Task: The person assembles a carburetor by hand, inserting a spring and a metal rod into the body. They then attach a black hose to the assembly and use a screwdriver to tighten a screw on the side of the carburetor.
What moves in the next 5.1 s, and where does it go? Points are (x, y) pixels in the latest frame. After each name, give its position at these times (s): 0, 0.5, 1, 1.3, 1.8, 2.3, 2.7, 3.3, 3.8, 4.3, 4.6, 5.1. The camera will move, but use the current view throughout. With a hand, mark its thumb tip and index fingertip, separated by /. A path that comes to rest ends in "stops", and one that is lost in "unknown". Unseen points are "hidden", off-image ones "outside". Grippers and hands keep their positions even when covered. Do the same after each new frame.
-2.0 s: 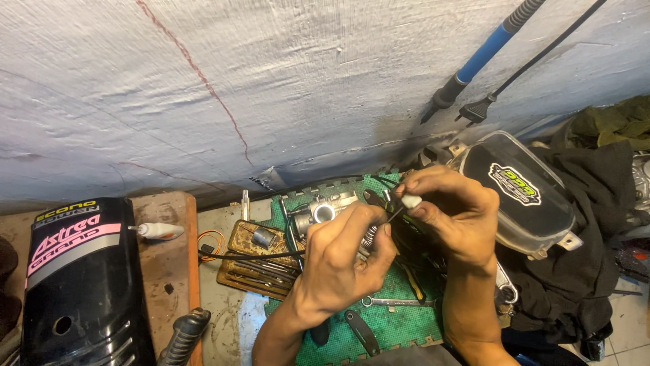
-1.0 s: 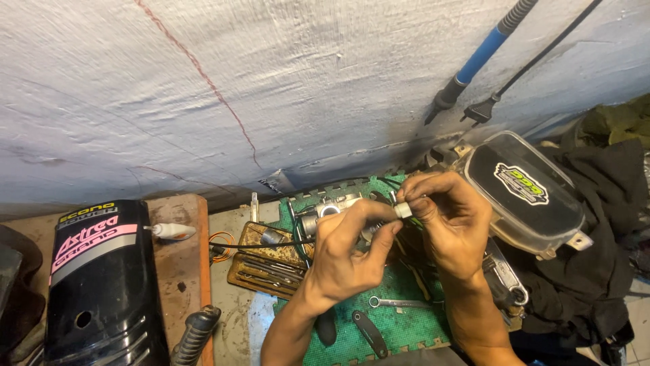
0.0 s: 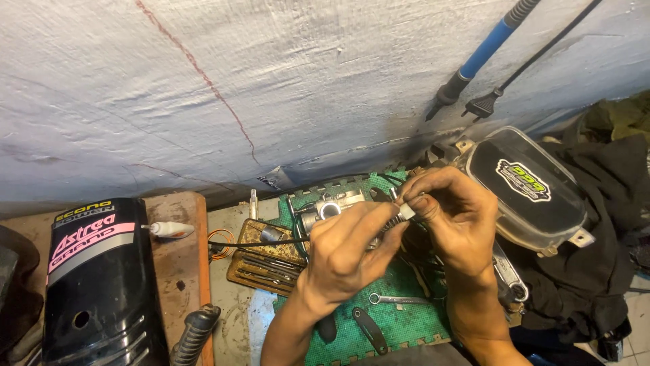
coil spring with carburetor cap and black cable: (386, 227) (373, 224) (378, 242) (376, 248) (376, 240) (333, 266) (250, 287) (263, 311) (261, 275) (351, 286) (347, 286) (347, 293)
small white plastic spring retainer: (406, 211) (388, 212) (396, 227) (386, 231) (383, 224) (337, 256) hidden hidden hidden (353, 274) (352, 277) (351, 281)
silver throttle slide with brass needle: (270, 236) (270, 236) (270, 236) (270, 236) (270, 236) (270, 236) (270, 236) (289, 225) (306, 215) (392, 223) (389, 240) (381, 259)
silver carburetor body: (328, 210) (328, 210) (328, 210) (328, 210) (328, 210) (328, 210) (328, 210) (328, 210) (309, 239) (335, 212) stops
left hand: (400, 225)/(389, 202) (400, 217)/(386, 202) (403, 228)/(383, 235) (402, 228)/(392, 221) (394, 221)/(392, 210) (354, 245)/(355, 239) (262, 271)/(263, 268) (267, 294)/(269, 290) (273, 259)/(271, 256) (366, 262)/(366, 257) (364, 263)/(363, 259) (364, 272)/(358, 268)
right hand: (412, 197)/(413, 193) (398, 201)/(401, 196) (411, 203)/(412, 200) (411, 212)/(414, 208) (406, 207)/(411, 201) (376, 233)/(380, 219) (359, 238)/(358, 231) (289, 240)/(259, 222) (315, 238)/(313, 196) (385, 252)/(409, 205) (380, 258)/(410, 219) (406, 278)/(409, 242)

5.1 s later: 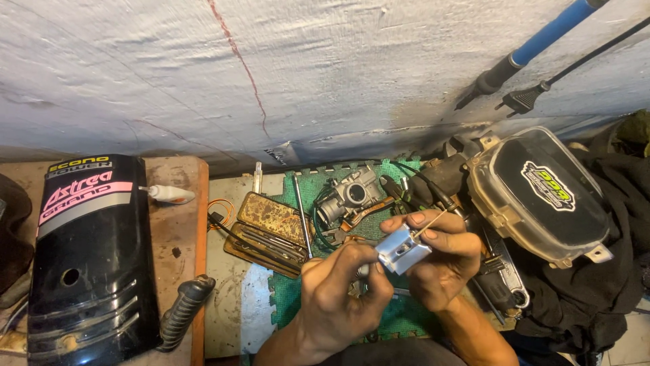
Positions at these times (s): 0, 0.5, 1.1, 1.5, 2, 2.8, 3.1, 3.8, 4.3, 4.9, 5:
coil spring with carburetor cap and black cable: (359, 282) (356, 275) (367, 281) (367, 265) (364, 261) (359, 257) (362, 256) (368, 254) (344, 242) (344, 249) (344, 251)
small white plastic spring retainer: (364, 269) (363, 271) (369, 273) (373, 255) (377, 250) hidden hidden hidden hidden hidden hidden
silver throttle slide with brass needle: (402, 250) (393, 250) (392, 247) (397, 233) (391, 229) (388, 228) (390, 227) (389, 226) (379, 231) (382, 255) (382, 253)
left hand: (378, 261)/(374, 256) (381, 268)/(368, 256) (382, 262)/(368, 266) (386, 255)/(374, 249) (382, 263)/(372, 246) (376, 251)/(363, 240) (379, 251)/(364, 239) (389, 249)/(368, 223) (350, 241)/(348, 223) (350, 254)/(352, 235) (358, 258)/(354, 232)
right hand: (422, 272)/(429, 236) (409, 261)/(419, 241) (403, 246)/(424, 242) (410, 233)/(438, 223) (403, 230)/(426, 229) (400, 233)/(420, 229) (403, 232)/(424, 226) (403, 229)/(422, 195) (390, 249)/(392, 211) (382, 273)/(398, 233) (382, 271)/(401, 227)

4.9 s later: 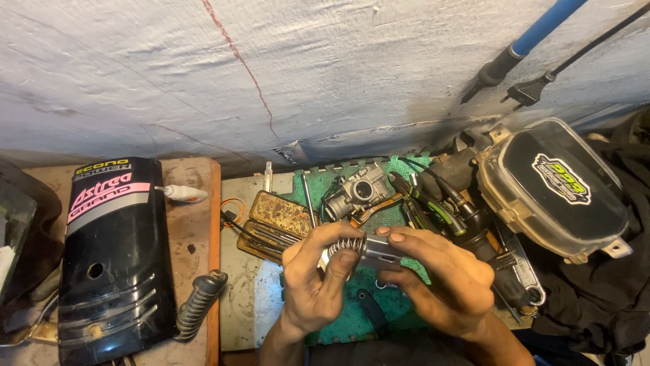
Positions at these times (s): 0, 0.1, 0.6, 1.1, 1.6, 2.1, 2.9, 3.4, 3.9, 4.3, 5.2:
coil spring with carburetor cap and black cable: (346, 246) (346, 248) (352, 256) (351, 261) (371, 230) (376, 215) (359, 191) (363, 196) (354, 202) (352, 202) (348, 202)
silver throttle slide with brass needle: (382, 252) (382, 249) (392, 256) (389, 254) (390, 207) (393, 191) (356, 162) (359, 171) (353, 177) (354, 179) (339, 178)
thin metal screwdriver rod: hidden hidden hidden hidden hidden hidden hidden (390, 195) (362, 180) (363, 180) (376, 192)
left hand: (352, 251)/(354, 233) (359, 255)/(356, 230) (358, 259)/(362, 232) (381, 273)/(371, 229) (388, 226)/(375, 211) (393, 214)/(378, 194) (333, 151)/(372, 147) (334, 156)/(373, 161) (323, 160)/(372, 167) (328, 162)/(371, 171) (323, 160)/(353, 173)
right hand: (383, 270)/(398, 230) (384, 268)/(401, 224) (397, 282)/(415, 231) (397, 284)/(404, 228) (405, 210)/(403, 188) (399, 190)/(401, 171) (398, 267)/(386, 252) (400, 199)/(403, 188) (368, 188)/(371, 180) (361, 197)/(370, 181) (385, 199)/(387, 190)

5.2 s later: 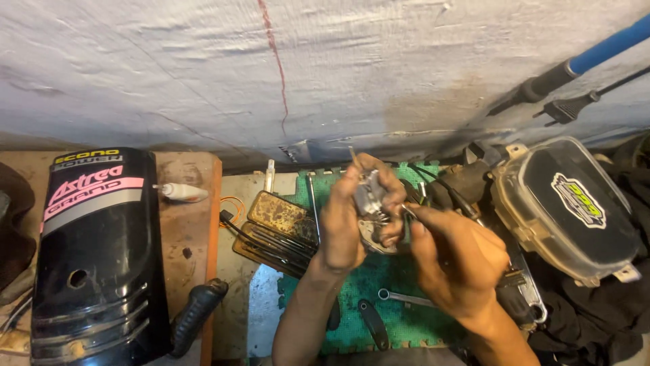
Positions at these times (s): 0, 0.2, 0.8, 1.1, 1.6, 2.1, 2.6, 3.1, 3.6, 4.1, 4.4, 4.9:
coil spring with carburetor cap and black cable: (378, 221) (377, 212) (379, 204) (377, 221) (383, 217) (393, 229) (391, 235) (399, 233) (404, 240) (403, 245) (402, 248) (404, 258)
silver throttle slide with brass needle: (369, 193) (362, 188) (362, 182) (361, 191) (363, 194) (378, 210) (382, 215) (385, 210) (386, 217) (395, 224) (387, 225) (394, 233)
thin metal screwdriver rod: (409, 211) (415, 231) (384, 212) (380, 223) (384, 231) (398, 236) (399, 230) (411, 236) (403, 245) (409, 248) (402, 255) hidden
left hand: (352, 172)/(385, 189) (335, 162)/(374, 178) (325, 162)/(373, 173) (326, 169)/(373, 177) (323, 176)/(371, 183) (345, 194)/(382, 198) (356, 193)/(387, 194) (361, 189)/(387, 183) (358, 185)/(386, 192) (362, 194)/(393, 200) (361, 192)/(387, 203) (367, 194)/(399, 212)
right hand: (418, 220)/(422, 210) (419, 237)/(421, 224) (390, 228)/(400, 225) (395, 236)/(404, 237) (391, 241)/(400, 244) (403, 238)/(416, 234) (401, 228)/(411, 225) (410, 243)/(425, 228) (406, 245)/(406, 238) (409, 246)/(404, 232) (405, 258)/(403, 247) (417, 251)/(414, 242)

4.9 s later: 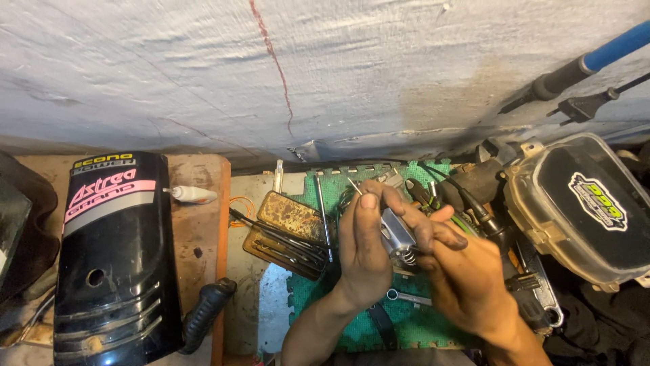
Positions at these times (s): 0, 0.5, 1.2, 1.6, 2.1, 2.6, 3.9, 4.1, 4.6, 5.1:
coil spring with carburetor cap and black cable: (406, 257) (403, 250) (417, 264) hidden hidden hidden (401, 247) (396, 246) (405, 250) (408, 254)
silver throttle slide with brass needle: (396, 232) (395, 224) (424, 215) (425, 219) (421, 220) (424, 219) (386, 208) (386, 205) (392, 217) (397, 219)
thin metal screwdriver rod: hidden hidden (438, 229) (433, 232) (429, 229) (428, 227) (414, 231) (403, 234) (422, 240) (421, 245)
left hand: (369, 193)/(402, 211) (365, 193)/(397, 201) (433, 233)/(443, 181) (431, 241)/(445, 200) (430, 238)/(445, 200) (427, 237)/(443, 198) (369, 187)/(391, 185) (372, 187)/(389, 184) (370, 191)/(389, 190) (378, 198)/(389, 193)
right hand: (421, 250)/(419, 241) (424, 242)/(418, 239) (449, 243)/(452, 225) (444, 246)/(452, 226) (441, 249)/(449, 226) (433, 253)/(437, 223) (423, 242)/(429, 238) (411, 245)/(414, 243) (429, 252)/(434, 253) (436, 250)/(437, 250)

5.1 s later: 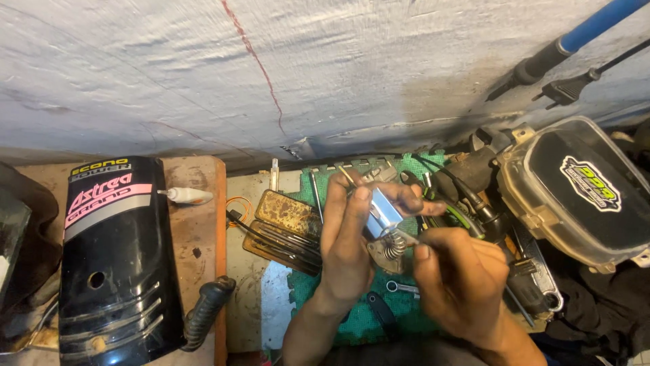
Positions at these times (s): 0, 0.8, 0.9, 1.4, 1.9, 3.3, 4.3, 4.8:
silver throttle slide with brass needle: (382, 212) (379, 208) (380, 206) (386, 207) (377, 205) (387, 223) (390, 224) (385, 224)
left hand: (362, 192)/(374, 187) (359, 182)/(372, 174) (360, 184)/(373, 174) (366, 188)/(370, 178) (354, 183)/(364, 173) (366, 187)/(381, 179) (366, 192)/(376, 187) (360, 197)/(368, 187)
right hand: (422, 241)/(424, 241) (430, 238)/(431, 240) (426, 236)/(427, 237) (434, 239)/(434, 242) (413, 238)/(416, 227) (417, 239)/(414, 239) (413, 250)/(411, 246) (409, 242)/(405, 239)

